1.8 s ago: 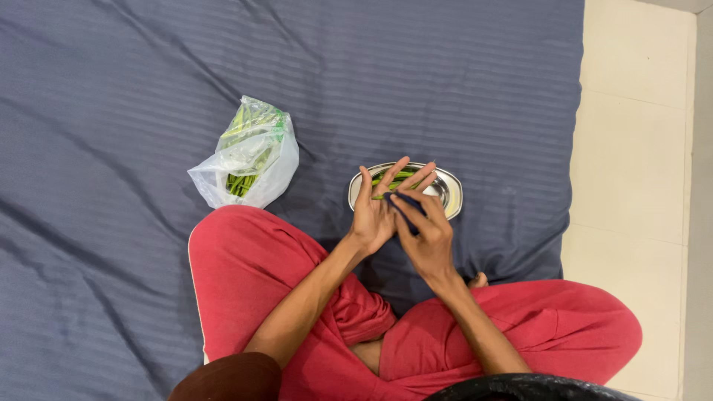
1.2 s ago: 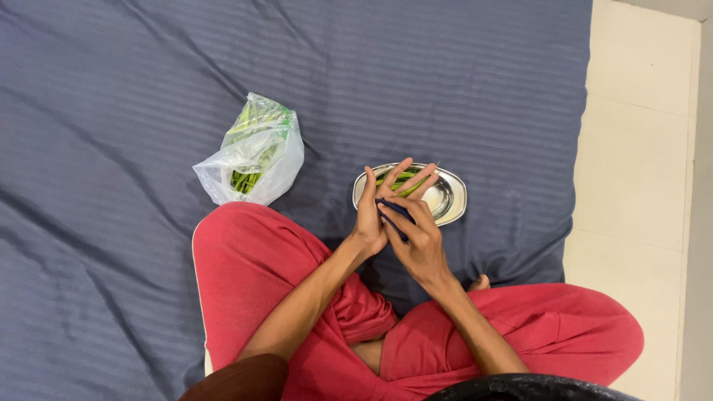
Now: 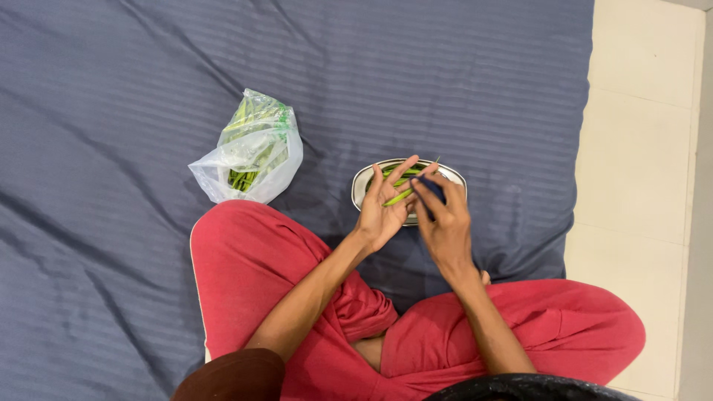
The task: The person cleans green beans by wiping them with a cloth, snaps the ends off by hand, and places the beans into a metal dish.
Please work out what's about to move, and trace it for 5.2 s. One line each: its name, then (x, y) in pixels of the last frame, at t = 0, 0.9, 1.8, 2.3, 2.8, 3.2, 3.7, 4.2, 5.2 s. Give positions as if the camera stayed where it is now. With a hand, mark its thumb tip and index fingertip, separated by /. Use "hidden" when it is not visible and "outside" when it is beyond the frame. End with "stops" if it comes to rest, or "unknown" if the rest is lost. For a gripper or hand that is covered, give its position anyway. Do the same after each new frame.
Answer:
dark blue cloth: (430, 190) (402, 208) (400, 211) (413, 204) (437, 192) (398, 213) (427, 196) (400, 208) (435, 187)
left hand: (374, 163)/(417, 156) (367, 164)/(412, 157) (366, 164)/(408, 159) (367, 164)/(412, 160) (368, 162)/(409, 159) (372, 164)/(408, 164) (376, 165)/(413, 163) (364, 163)/(406, 165) (369, 165)/(402, 154)
right hand: (418, 199)/(417, 180) (391, 214)/(388, 194) (389, 218)/(384, 199) (399, 210)/(397, 193) (425, 193)/(427, 174) (388, 218)/(384, 199) (418, 200)/(415, 181) (391, 218)/(386, 198) (428, 197)/(424, 176)

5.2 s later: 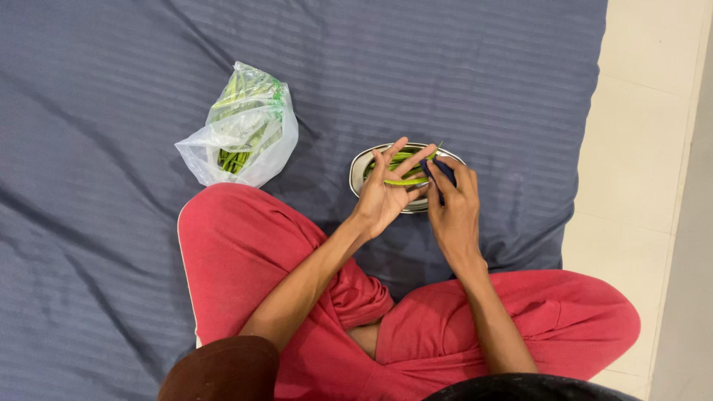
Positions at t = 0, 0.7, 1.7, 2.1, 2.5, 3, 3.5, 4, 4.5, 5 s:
dark blue cloth: (441, 174) (410, 194) (425, 179) (405, 196) (436, 184) (426, 188) (435, 198) (420, 194) (417, 202) (420, 195)
green bean: (405, 183) (389, 185) (395, 182) (397, 182) (398, 182) (405, 180) (410, 194) (391, 192) (396, 185) (414, 173)
left hand: (372, 149)/(406, 137) (370, 148)/(406, 132) (394, 159)/(399, 125) (386, 152)/(408, 130) (377, 148)/(401, 125) (379, 150)/(418, 138) (413, 165)/(433, 159) (391, 152)/(395, 131) (378, 146)/(417, 139) (387, 150)/(425, 136)
right hand: (433, 184)/(430, 162) (398, 203)/(395, 178) (420, 194)/(415, 169) (394, 209)/(390, 184) (425, 193)/(423, 170) (414, 191)/(415, 173) (419, 189)/(418, 177) (409, 200)/(414, 173) (396, 208)/(402, 182) (407, 199)/(407, 182)

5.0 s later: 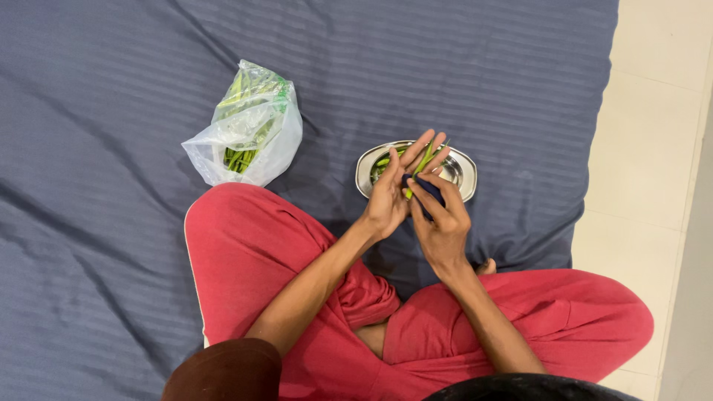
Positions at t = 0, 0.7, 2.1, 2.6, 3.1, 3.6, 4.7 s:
dark blue cloth: (427, 192) (415, 207) hidden (427, 192) (423, 199) (422, 190) (406, 215)
green bean: (420, 169) (402, 180) (392, 186) (401, 186) (398, 181) (399, 196) (401, 185)
left hand: (392, 145)/(432, 130) (368, 135)/(424, 129) (362, 137)/(415, 145) (380, 144)/(438, 134) (403, 152)/(435, 138) (392, 151)/(442, 150) (367, 145)/(435, 142)
right hand: (412, 196)/(412, 178) (406, 206)/(405, 185) (394, 244)/(386, 232) (415, 198)/(412, 175) (416, 199)/(419, 180) (413, 193)/(412, 176) (393, 216)/(388, 199)

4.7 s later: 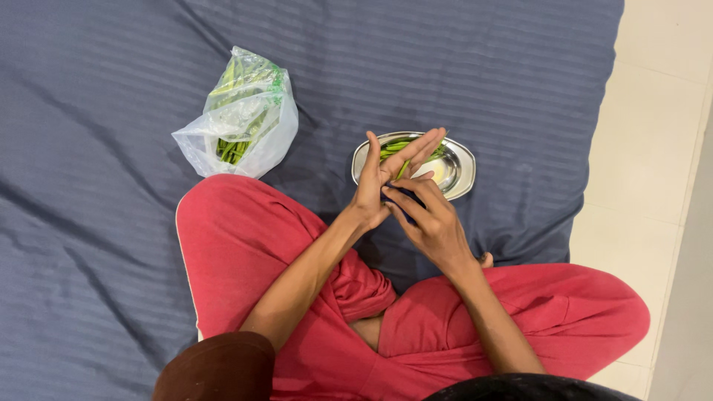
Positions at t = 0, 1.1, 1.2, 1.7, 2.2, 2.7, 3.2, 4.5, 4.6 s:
dark blue cloth: (405, 205) (427, 190) (414, 203) (440, 189) (408, 207) (408, 209) (432, 192) (408, 208) (407, 207)
green bean: (401, 174) (398, 184) (395, 175) (402, 190) (394, 178) (392, 175) (397, 189) (393, 173) (393, 172)
left hand: (366, 132)/(437, 129) (365, 131)/(442, 131) (357, 129)/(433, 121) (369, 134)/(452, 140) (361, 130)/(440, 131) (356, 127)/(432, 122) (368, 134)/(445, 135) (361, 127)/(427, 118) (360, 127)/(428, 120)
right hand: (392, 206)/(388, 188) (407, 185)/(408, 168) (394, 196)/(393, 181) (420, 176)/(425, 162) (388, 200)/(387, 186) (387, 206)/(385, 190) (413, 184)/(414, 167) (389, 204)/(387, 187) (389, 204)/(384, 187)

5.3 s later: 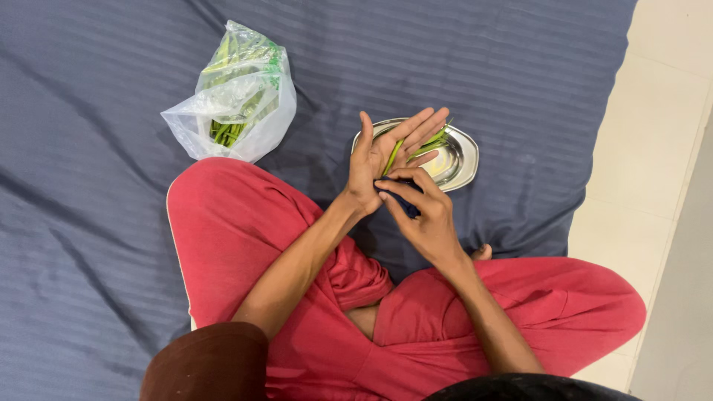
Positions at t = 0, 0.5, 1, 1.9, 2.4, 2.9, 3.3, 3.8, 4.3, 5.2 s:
dark blue cloth: (403, 199) (434, 185) (412, 188) (423, 179) (403, 199) (420, 183) (423, 183) (417, 179) (403, 202) (402, 196)
green bean: (391, 160) (400, 180) (390, 170) (389, 174) (383, 168) (390, 172) (397, 178) (390, 176) (387, 154) (393, 165)
left hand: (359, 111)/(433, 108) (388, 123)/(459, 135) (370, 120)/(443, 122) (374, 120)/(445, 124) (362, 109)/(433, 109) (379, 120)/(445, 121) (389, 122)/(452, 125) (376, 117)/(445, 124) (362, 104)/(428, 95) (369, 114)/(441, 113)
right hand: (385, 198)/(382, 180) (419, 173)/(419, 158) (395, 183)/(393, 167) (408, 168)/(409, 153) (384, 196)/(380, 180) (403, 175)/(404, 159) (408, 173)/(410, 158) (402, 174)/(403, 158) (382, 196)/(380, 181) (386, 191)/(384, 176)

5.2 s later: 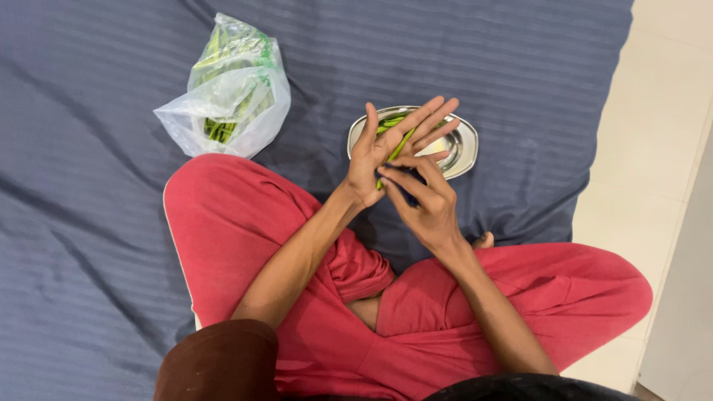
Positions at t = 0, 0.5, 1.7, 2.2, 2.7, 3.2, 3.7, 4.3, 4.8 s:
dark blue cloth: (403, 187) (404, 191) (434, 168) (420, 178) (433, 168) (408, 179) (414, 182) (442, 162) (422, 159)
green bean: (393, 156) (397, 152) (395, 170) (386, 172) (411, 177) (384, 165) (391, 165) (400, 164) (404, 164)
left hand: (366, 103)/(442, 99) (367, 105)/(440, 101) (376, 109)/(451, 116) (369, 106)/(443, 103) (378, 107)/(439, 100) (383, 121)/(383, 108) (414, 127)/(434, 112) (408, 127)/(427, 105) (378, 113)/(426, 100)
right hand: (387, 183)/(384, 167) (386, 187)/(382, 170) (417, 157)/(419, 141) (399, 170)/(400, 154) (415, 157)/(418, 142) (385, 179)/(394, 159) (402, 166)/(402, 154) (431, 150)/(430, 129) (417, 160)/(407, 137)

